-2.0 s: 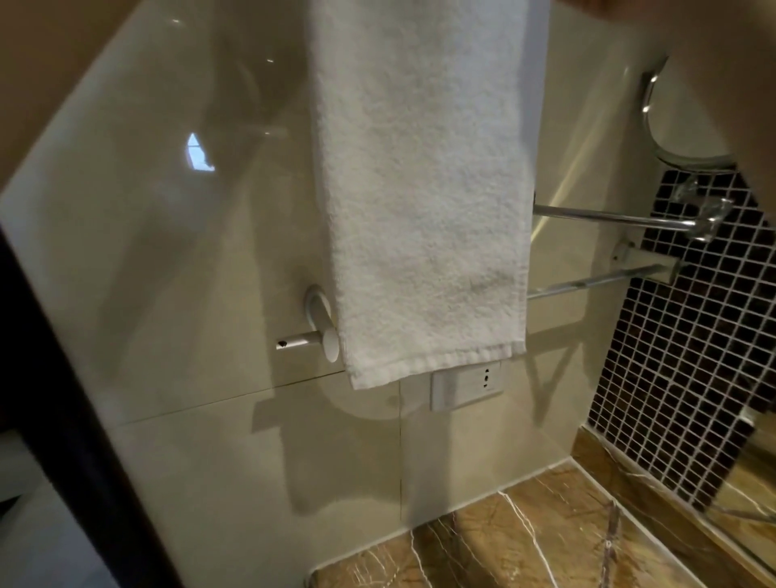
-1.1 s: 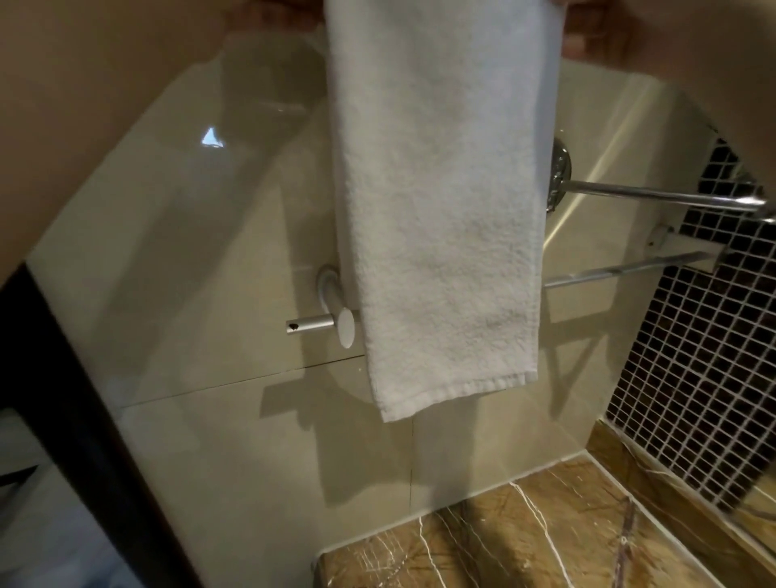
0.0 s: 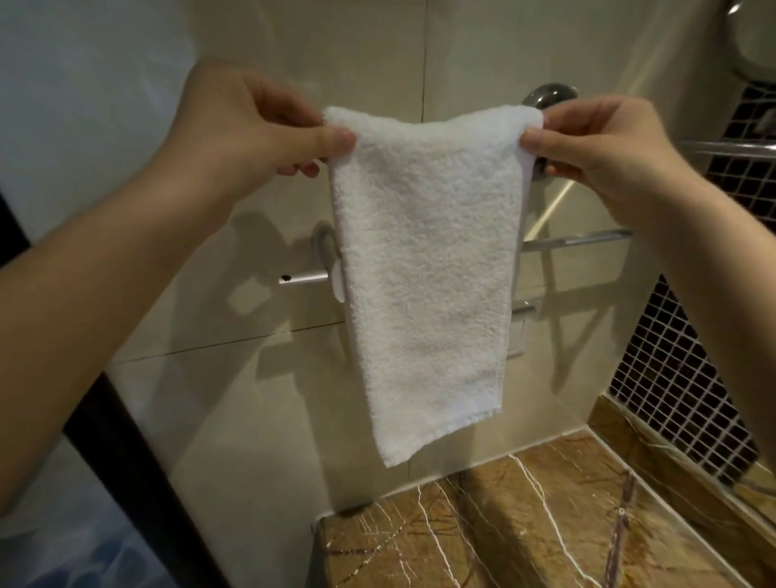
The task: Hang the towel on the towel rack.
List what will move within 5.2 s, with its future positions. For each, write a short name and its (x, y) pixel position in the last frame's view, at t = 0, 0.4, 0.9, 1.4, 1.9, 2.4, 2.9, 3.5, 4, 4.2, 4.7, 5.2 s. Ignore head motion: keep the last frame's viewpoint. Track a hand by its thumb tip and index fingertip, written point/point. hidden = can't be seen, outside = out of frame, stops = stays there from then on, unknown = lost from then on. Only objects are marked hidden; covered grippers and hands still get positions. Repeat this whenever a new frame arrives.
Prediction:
white hand towel: (430, 273) (437, 319) (430, 351) (434, 362) (434, 359) (434, 362) (428, 353) (424, 350) (423, 346) (420, 345) (419, 337) (418, 330)
left hand: (358, 135)/(336, 128) (370, 190)/(347, 176) (376, 241)/(350, 235) (344, 290)/(308, 301) (389, 322)/(383, 332) (385, 363)/(383, 354) (375, 378)/(373, 384) (380, 433)/(361, 444) (392, 485)/(386, 473) (391, 481)/(382, 479) (388, 481)/(384, 468) (397, 490)/(370, 443)
right hand: (518, 140)/(517, 131) (513, 192)/(516, 180) (502, 239)/(510, 229) (525, 244)/(548, 233) (486, 288)/(472, 292) (484, 328)/(475, 338) (479, 363)/(478, 382) (479, 408)/(474, 411) (471, 459)/(464, 442) (473, 459)/(470, 451) (467, 450)/(466, 449) (456, 468)/(459, 446)

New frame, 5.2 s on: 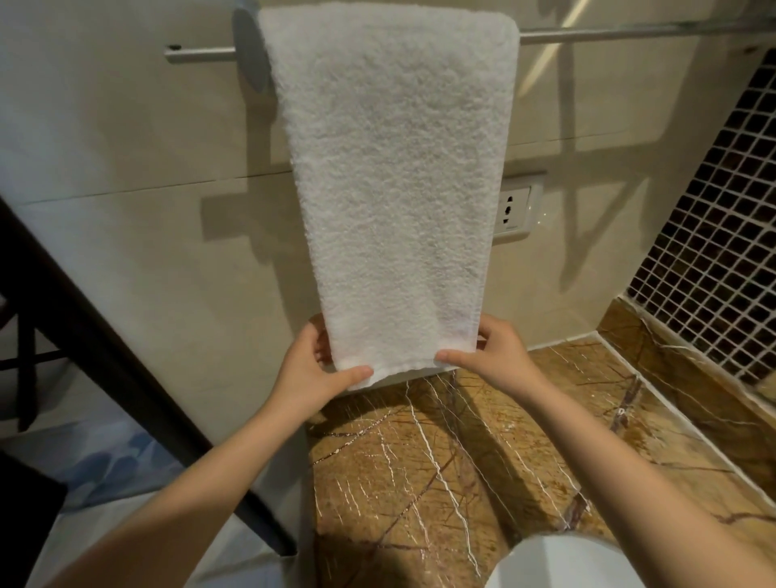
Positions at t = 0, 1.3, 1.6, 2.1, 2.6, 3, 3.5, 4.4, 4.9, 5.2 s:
white hand towel: (394, 188) (399, 186) (395, 182) (402, 201) (408, 203) (400, 207) (431, 197) (487, 196) (532, 189) (551, 191)
left hand: (369, 368)/(342, 322) (356, 376)/(342, 373) (357, 371)/(344, 369) (351, 394)/(346, 377) (274, 81)/(294, 55) (322, 52)/(325, 18) (368, 45)/(375, 24) (451, 43)/(460, 19) (521, 34)/(534, 6) (550, 35)/(563, 7)
right hand: (436, 349)/(440, 327) (448, 354)/(448, 338) (446, 349)/(449, 338) (345, 377)/(342, 366) (343, 370)/(347, 378) (353, 375)/(352, 379) (378, 363)/(380, 364) (430, 357)/(429, 359) (463, 351)/(463, 356) (477, 346)/(477, 354)

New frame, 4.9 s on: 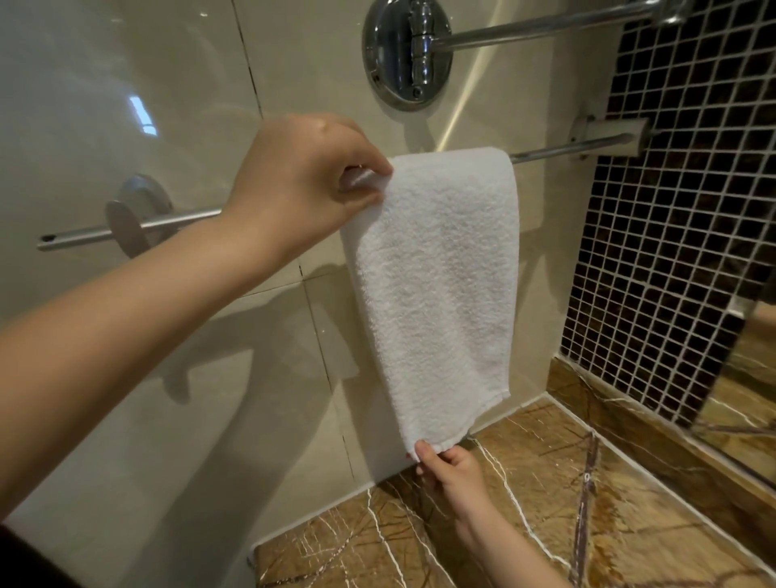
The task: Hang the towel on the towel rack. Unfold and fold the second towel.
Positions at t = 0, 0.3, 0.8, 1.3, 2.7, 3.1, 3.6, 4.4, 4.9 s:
white hand towel: (436, 291) (453, 290) (486, 282) (513, 272) (561, 247) (564, 256) (554, 236) stops
left hand: (384, 186)/(391, 164) (409, 182)/(415, 161) (452, 174)/(457, 149) (494, 163)/(500, 139) (556, 148)/(565, 128) (561, 136)/(562, 120) (579, 91)/(548, 57) outside unknown
right hand: (412, 451)/(414, 456) (425, 444)/(427, 452) (457, 431)/(457, 435) (482, 417)/(480, 424) (520, 383)/(524, 387) (540, 392)/(547, 406) (668, 157)/(727, 80) unknown

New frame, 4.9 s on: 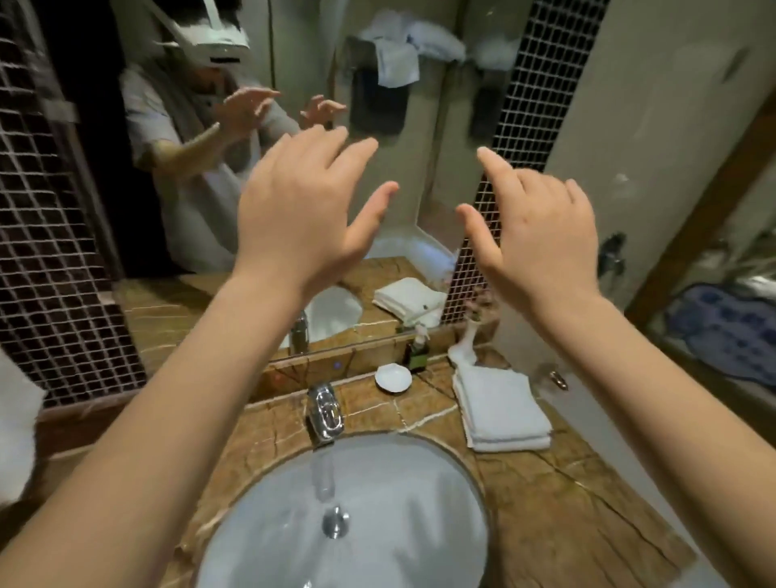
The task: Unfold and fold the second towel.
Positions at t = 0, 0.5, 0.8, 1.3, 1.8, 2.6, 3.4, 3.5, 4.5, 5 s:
white hand towel: (501, 404) (501, 404) (501, 404) (501, 404) (500, 404) (534, 356) (517, 389) (521, 413) outside outside
left hand: (388, 175)/(363, 137) (603, 245)/(576, 215) (585, 275)/(565, 254) (522, 347)/(506, 332) (496, 386)/(482, 371) (518, 338)/(521, 333) (444, 375)/(443, 375) (438, 404)/(437, 401) outside outside
right hand: (467, 203)/(490, 150) (658, 267)/(681, 226) (625, 292)/(639, 260) (551, 358)/(556, 339) (520, 409)/(520, 394) (516, 416)/(522, 400) (544, 358)/(535, 364) (546, 378)/(539, 385) (486, 585)/(479, 549) (507, 549)/(496, 540)

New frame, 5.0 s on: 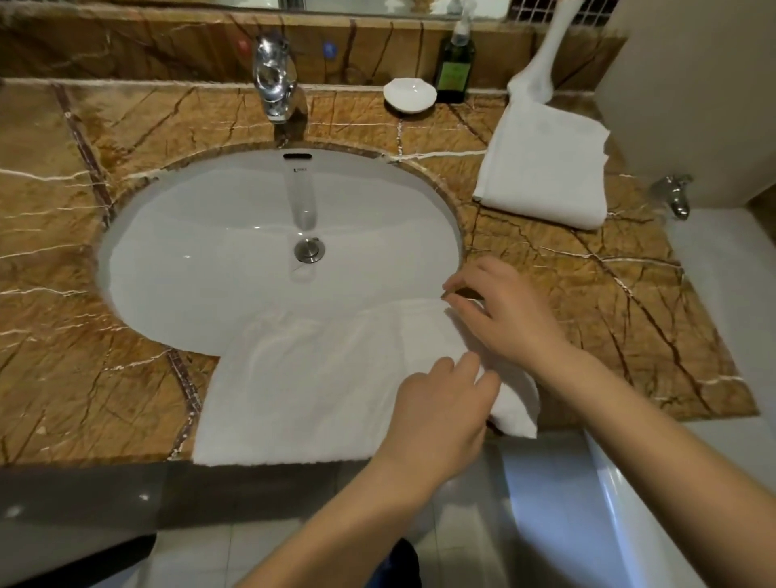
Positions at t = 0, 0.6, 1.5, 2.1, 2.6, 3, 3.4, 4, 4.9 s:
white hand towel: (358, 382) (339, 373) (284, 390) (208, 403) (251, 390) (272, 391) (283, 388) (307, 387) (300, 390)
left hand: (474, 421)/(476, 401) (415, 345)/(424, 366) (166, 359)/(127, 321) (56, 369)/(48, 312) (137, 371)/(150, 323) (222, 383)/(233, 333) (273, 391)/(280, 343) (323, 327)/(321, 298) (196, 368)/(171, 349)
right hand: (450, 292)/(445, 284) (479, 257)/(460, 250) (252, 392)/(272, 326) (268, 405)/(293, 353) (367, 403)/(383, 352) (331, 394)/(343, 339) (391, 375)/(400, 325) (464, 322)/(454, 291) (340, 325)/(329, 304)

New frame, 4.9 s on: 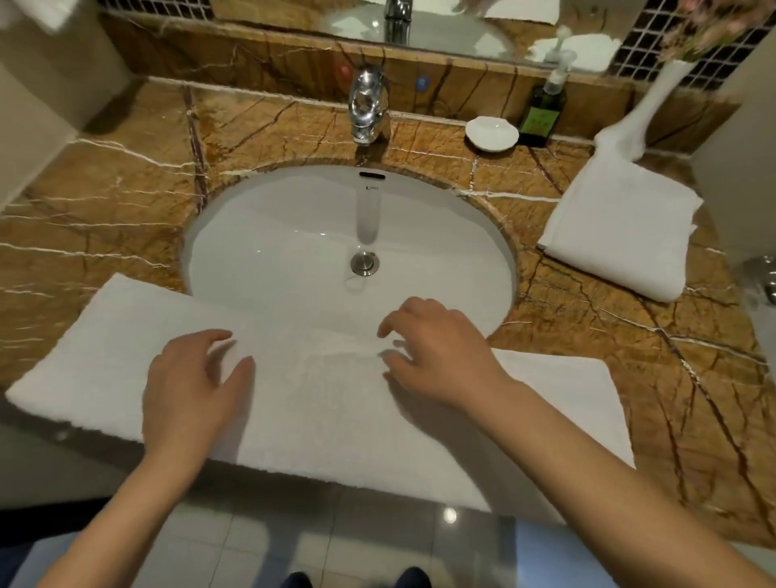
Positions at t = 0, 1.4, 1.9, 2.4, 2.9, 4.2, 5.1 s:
white hand towel: (333, 400) (348, 355) (318, 371) (291, 385) (342, 408) (337, 411) (341, 401)
left hand: (248, 357)/(231, 335) (366, 386)/(340, 363) unknown
right hand: (384, 348)/(377, 325) (262, 202)/(247, 198) unknown

